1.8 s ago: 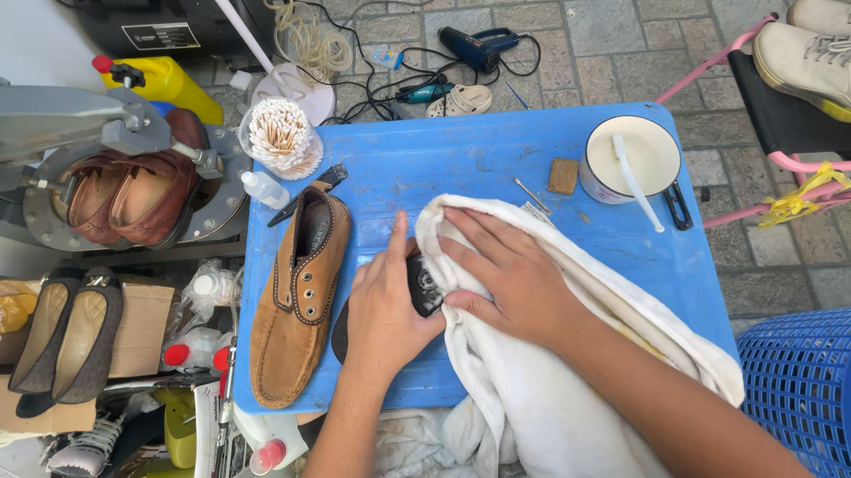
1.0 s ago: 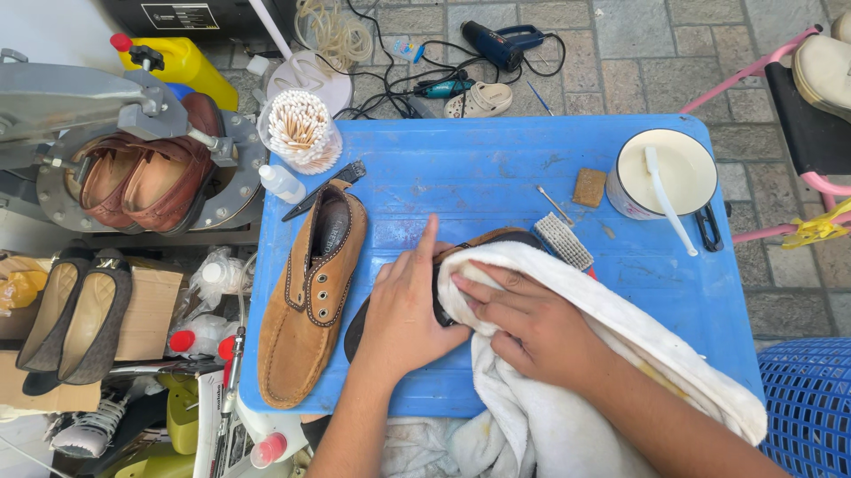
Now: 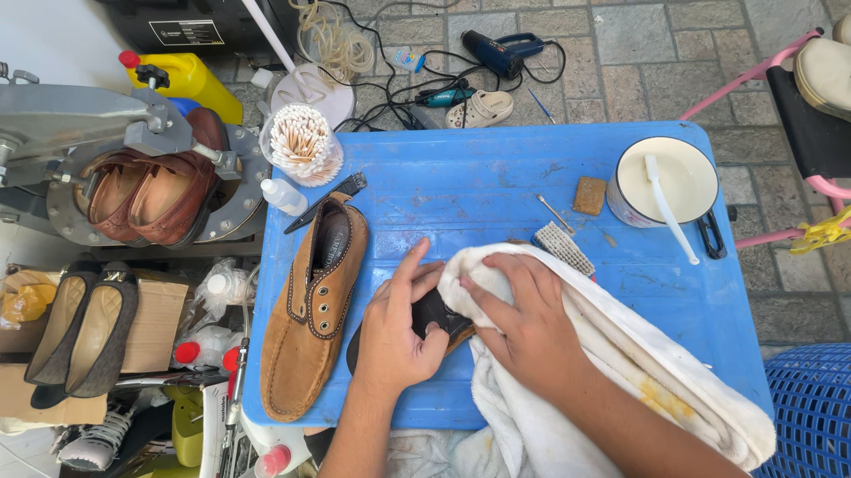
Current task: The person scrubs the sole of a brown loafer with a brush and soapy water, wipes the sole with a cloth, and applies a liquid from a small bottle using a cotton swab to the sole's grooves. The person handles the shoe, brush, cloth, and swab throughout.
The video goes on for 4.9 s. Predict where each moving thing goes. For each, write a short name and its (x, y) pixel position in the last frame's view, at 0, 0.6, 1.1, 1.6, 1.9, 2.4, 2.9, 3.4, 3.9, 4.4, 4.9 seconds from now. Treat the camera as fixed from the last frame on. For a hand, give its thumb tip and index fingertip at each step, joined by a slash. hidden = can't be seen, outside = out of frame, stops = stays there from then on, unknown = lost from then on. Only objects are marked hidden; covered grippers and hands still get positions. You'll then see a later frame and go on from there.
brown suede loafer with black sole: (439, 308) (444, 298) (448, 298) (448, 301) (445, 303) (451, 305) (448, 307) (444, 305) (445, 301) (447, 297) (449, 294)
stained white towel: (598, 369) (622, 365) (622, 377) (612, 384) (616, 386) (618, 389) (618, 378) (615, 392) (617, 393) (614, 400) (651, 411)
left hand: (431, 328)/(420, 239) (420, 302)/(419, 240) (421, 299)/(429, 244) (418, 300)/(425, 250) (420, 305)/(428, 257) (431, 311)/(442, 265) (419, 306)/(408, 251) (403, 318)/(378, 246) (420, 320)/(403, 243) (395, 317)/(384, 236) (435, 294)/(423, 251)
right hand: (479, 327)/(463, 280) (567, 297)/(576, 278) (498, 339)/(496, 301) (466, 336)/(457, 286) (462, 325)/(459, 284) (472, 312)/(474, 284) (512, 278)/(524, 251) (468, 325)/(467, 289) (472, 313)/(483, 291) (449, 356)/(444, 325) (540, 367)/(548, 338)

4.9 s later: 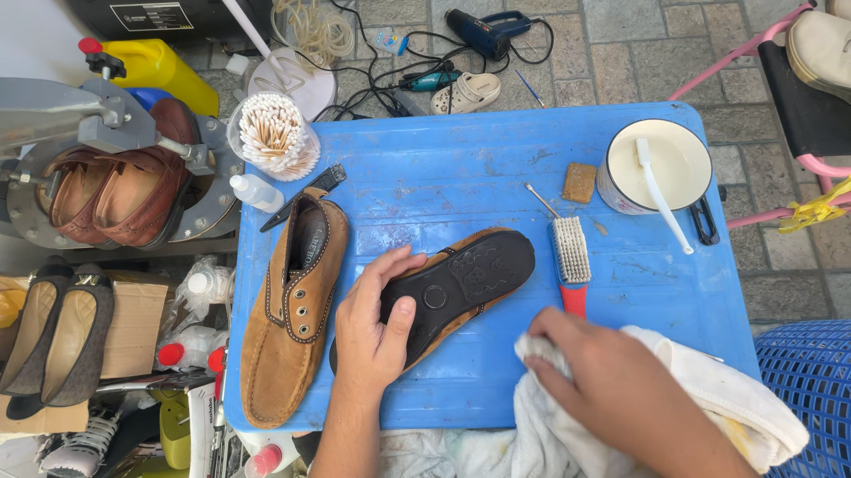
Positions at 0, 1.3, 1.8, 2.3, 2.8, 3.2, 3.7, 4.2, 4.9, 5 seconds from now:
brown suede loafer with black sole: (429, 293) (429, 298) (425, 296) (414, 273) (418, 273) (428, 280) (425, 277) (427, 277) (414, 283) (411, 280)
stained white towel: (638, 405) (617, 386) (619, 402) (591, 389) stops
scrub brush with red and blue handle: (573, 267) (573, 267) (573, 267) (571, 267) (555, 219) stops
left hand: (414, 294)/(403, 248) (410, 279)/(420, 260) (464, 319)/(429, 247) (447, 285)/(407, 218) (466, 275)/(432, 219) (467, 282)/(440, 239) (473, 289)/(441, 231) (473, 267)/(446, 228) (528, 198)/(489, 193) (523, 190)/(487, 191)
right hand: (526, 364)/(534, 334) (482, 294)/(477, 262) outside/(451, 450) (553, 307)/(595, 293) (560, 247)/(582, 208) (472, 266)/(506, 186) (491, 228)/(482, 203) (510, 225)/(486, 201) (493, 275)/(527, 182) (495, 279)/(524, 181)

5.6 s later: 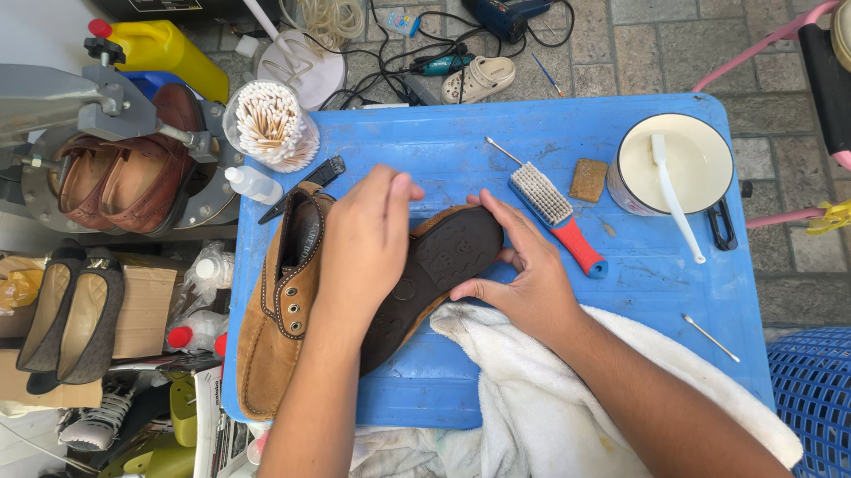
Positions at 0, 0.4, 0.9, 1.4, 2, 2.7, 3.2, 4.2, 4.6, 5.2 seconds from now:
brown suede loafer with black sole: (419, 276) (407, 280) (409, 279) (407, 279) (404, 280) (418, 291) (421, 292) (407, 275) (408, 272) (440, 288)
left hand: (402, 180)/(405, 195) (448, 313)/(450, 258) (449, 304)/(442, 286) (443, 299)/(449, 266) (427, 311)/(378, 264) (452, 318)/(412, 283) (449, 323)/(430, 274) (431, 296)/(418, 229) (466, 274)/(408, 197) (482, 302)/(457, 223)
right hand: (454, 297)/(482, 191) (455, 296)/(476, 195) (456, 294)/(477, 195) (452, 294)/(478, 207) (458, 288)/(466, 237) (455, 302)/(471, 221) (488, 258)/(474, 227) (523, 235)/(532, 221) (497, 260)/(509, 221) (477, 298)/(506, 197)

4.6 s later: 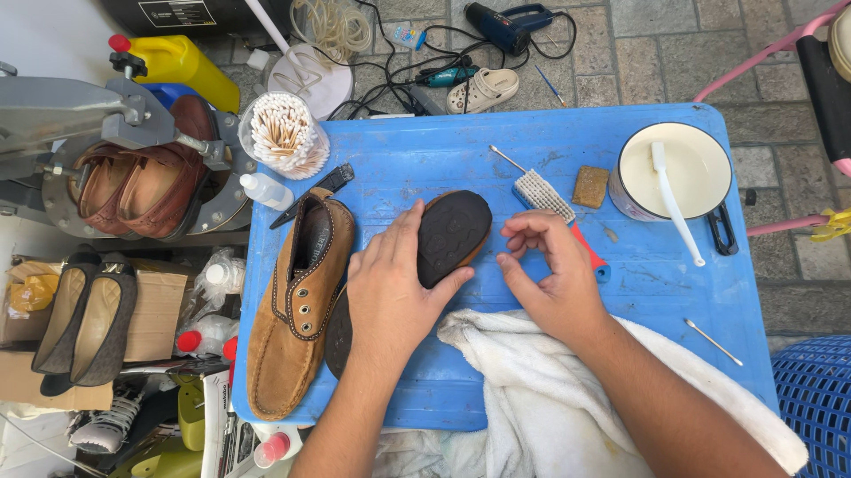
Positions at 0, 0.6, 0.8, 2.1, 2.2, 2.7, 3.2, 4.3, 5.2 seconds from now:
brown suede loafer with black sole: (415, 272) (447, 287) (449, 286) (447, 275) (444, 278) stops
left hand: (472, 274)/(415, 200) (487, 302)/(463, 224) (500, 303)/(461, 224) (418, 318)/(417, 287) (399, 335)/(389, 308) (410, 351)/(335, 304) (419, 324)/(356, 276) (455, 263)/(435, 241) (447, 263)/(445, 234)
right hand: (501, 261)/(513, 223) (483, 296)/(511, 199) (508, 267)/(508, 206) (518, 250)/(509, 199) (511, 248)/(511, 199) (507, 243)/(504, 205) (511, 241)/(505, 208) (511, 241)/(506, 203) (517, 258)/(504, 203)

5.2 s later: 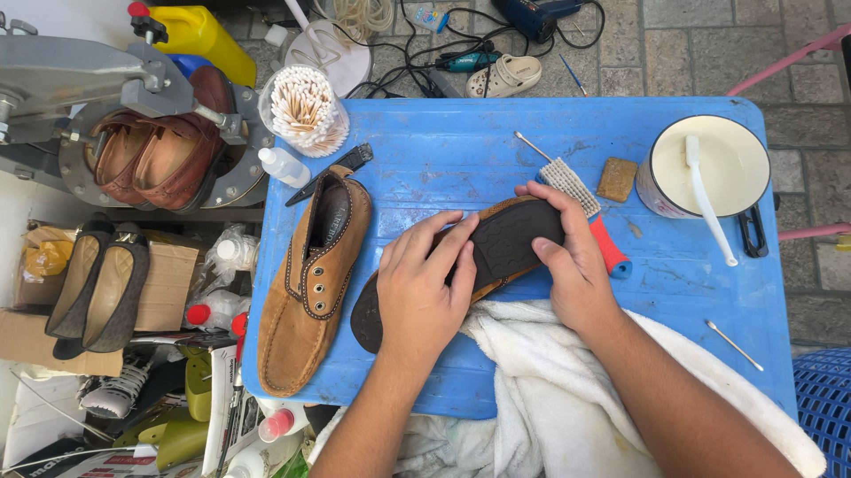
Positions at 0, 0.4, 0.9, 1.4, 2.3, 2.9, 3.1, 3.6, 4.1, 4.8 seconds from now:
brown suede loafer with black sole: (463, 266) (462, 264) (457, 267) (459, 241) (472, 247) (513, 199) (503, 201) (501, 206) (413, 172) (432, 163)
left hand: (469, 246)/(469, 217) (513, 230)/(485, 217) (450, 317)/(407, 264) (444, 306)/(411, 273) (443, 320)/(403, 292) (468, 200)/(482, 157) (485, 207)/(478, 162) (483, 213)/(472, 171) (447, 218)/(435, 197) (443, 223)/(445, 209)
right hand: (540, 245)/(529, 189) (547, 261)/(529, 188) (536, 255)/(531, 179) (489, 283)/(546, 174) (524, 274)/(550, 193) (530, 277)/(580, 210) (520, 280)/(560, 207) (524, 281)/(553, 221) (544, 240)/(566, 199) (548, 234)/(638, 169)

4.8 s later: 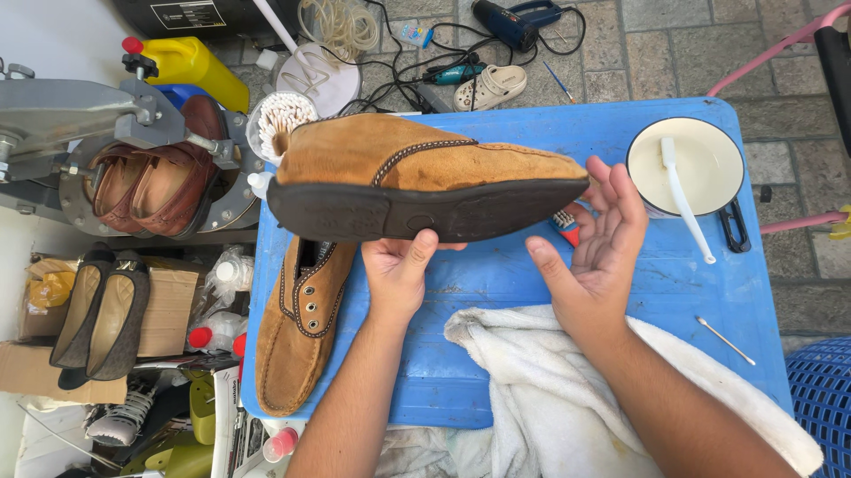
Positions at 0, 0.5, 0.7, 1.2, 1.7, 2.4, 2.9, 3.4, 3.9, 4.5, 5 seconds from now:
brown suede loafer with black sole: (419, 179) (419, 236) (420, 261) (452, 275) (452, 271) (453, 273) (454, 275) (455, 274) (448, 286) (467, 308) (438, 301)
left hand: (432, 236)/(434, 222) (400, 255)/(411, 226) (394, 285)/(410, 260) (436, 279)/(436, 231) (467, 283)/(455, 228) (481, 304)/(483, 254) (500, 308)/(501, 257) (497, 293)/(488, 269) (496, 244)/(495, 218) (522, 278)/(514, 273) (477, 253)/(480, 243)
right hand: (533, 243)/(615, 177) (537, 267)/(540, 199) (523, 290)/(543, 184) (492, 282)/(518, 194) (551, 225)/(519, 199) (554, 225)/(518, 198) (554, 226)/(523, 201) (549, 227)/(521, 201) (547, 226)/(541, 197) (361, 144)/(360, 140) (313, 122)/(318, 110)

